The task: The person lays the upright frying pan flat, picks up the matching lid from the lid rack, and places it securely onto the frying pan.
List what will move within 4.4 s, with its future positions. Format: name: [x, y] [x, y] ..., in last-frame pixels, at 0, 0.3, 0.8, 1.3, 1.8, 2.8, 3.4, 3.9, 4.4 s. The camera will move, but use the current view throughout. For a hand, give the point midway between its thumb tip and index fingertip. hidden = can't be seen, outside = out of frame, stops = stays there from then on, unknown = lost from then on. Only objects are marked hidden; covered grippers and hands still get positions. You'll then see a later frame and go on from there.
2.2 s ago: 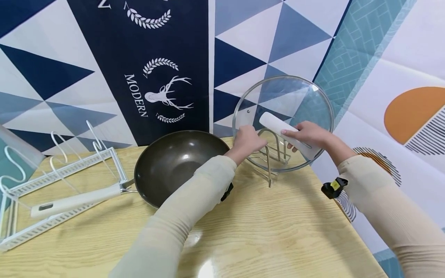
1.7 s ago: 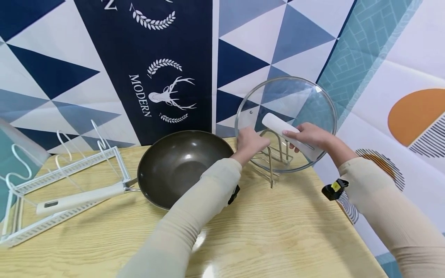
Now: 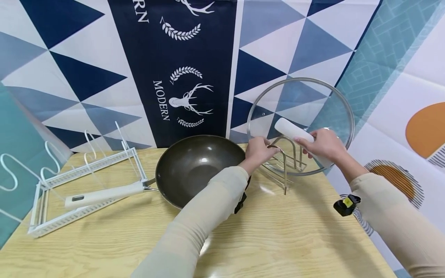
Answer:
glass lid with white handle: [300, 127] [301, 126] [301, 125] [305, 125] [308, 125] [310, 124] [312, 121] stops
left hand: [282, 147] [276, 147] [269, 155] [257, 162] [248, 165] [234, 167] [222, 169] [212, 168] [207, 168]
right hand: [308, 144] [307, 144] [307, 144] [311, 144] [313, 145] [315, 147] [316, 145] stops

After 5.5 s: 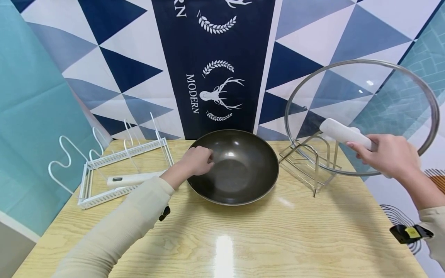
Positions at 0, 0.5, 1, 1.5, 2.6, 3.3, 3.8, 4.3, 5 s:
glass lid with white handle: [360, 117] [361, 117] [366, 115] [370, 112] [369, 105] [374, 98] [376, 92] [373, 87] [364, 84]
left hand: [219, 162] [212, 160] [200, 164] [189, 168] [176, 176] [172, 176] stops
right hand: [363, 146] [363, 145] [367, 145] [370, 144] [371, 140] [374, 137] [375, 132] [372, 129] [362, 129]

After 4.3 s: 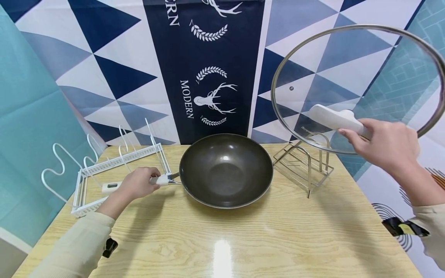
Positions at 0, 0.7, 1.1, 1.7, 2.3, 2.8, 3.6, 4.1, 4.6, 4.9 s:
glass lid with white handle: [357, 90] [348, 88] [340, 87] [325, 89] [311, 90] [298, 95] [284, 102] [277, 109] [271, 113] [266, 116]
right hand: [358, 130] [349, 130] [341, 127] [329, 128] [317, 125] [304, 128] [293, 131] [287, 134] [281, 137] [277, 140]

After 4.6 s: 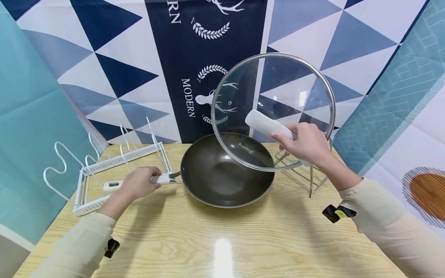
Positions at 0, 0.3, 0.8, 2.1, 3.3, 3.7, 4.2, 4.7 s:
glass lid with white handle: [273, 112] [269, 115] [260, 121] [248, 131] [239, 145] [237, 149] [235, 155] [231, 161]
right hand: [283, 137] [280, 140] [272, 141] [261, 147] [252, 153] [251, 157] [250, 162] [247, 164]

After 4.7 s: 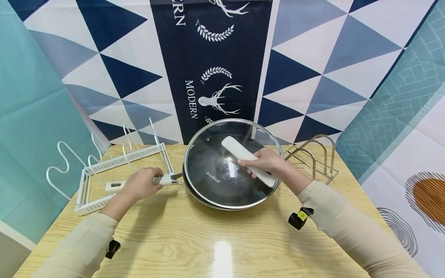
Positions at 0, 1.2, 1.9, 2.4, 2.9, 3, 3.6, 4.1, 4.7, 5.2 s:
right hand: [250, 166] [247, 165] [247, 167] [250, 170] [264, 172] [265, 174] [270, 174] [269, 168] [270, 161] [271, 156]

